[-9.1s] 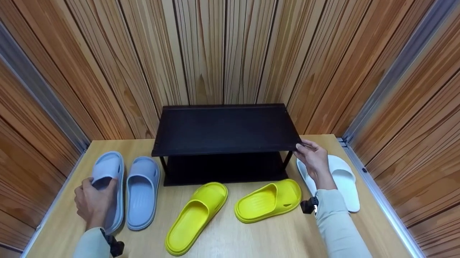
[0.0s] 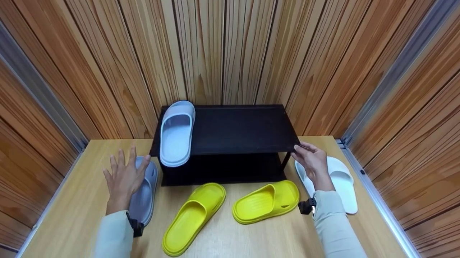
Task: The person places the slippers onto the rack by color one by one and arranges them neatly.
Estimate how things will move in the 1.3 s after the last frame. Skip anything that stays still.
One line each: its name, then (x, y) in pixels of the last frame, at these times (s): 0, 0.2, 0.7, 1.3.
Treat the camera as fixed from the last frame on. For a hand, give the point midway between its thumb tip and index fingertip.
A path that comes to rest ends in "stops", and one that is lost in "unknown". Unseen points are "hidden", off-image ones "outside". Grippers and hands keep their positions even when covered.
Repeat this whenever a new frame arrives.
left hand: (144, 152) (144, 158) (142, 163) (139, 169)

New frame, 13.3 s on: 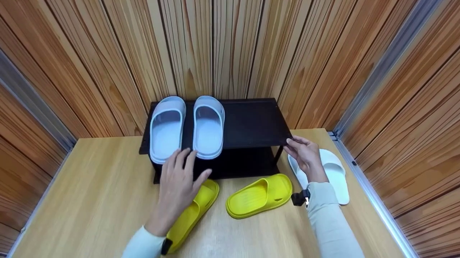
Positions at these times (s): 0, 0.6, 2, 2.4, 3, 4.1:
yellow slipper: (190, 216) (190, 216) (190, 216) (196, 214) (207, 215) (232, 207)
left hand: (206, 161) (201, 190) (197, 198) (201, 195) (210, 195) (231, 188)

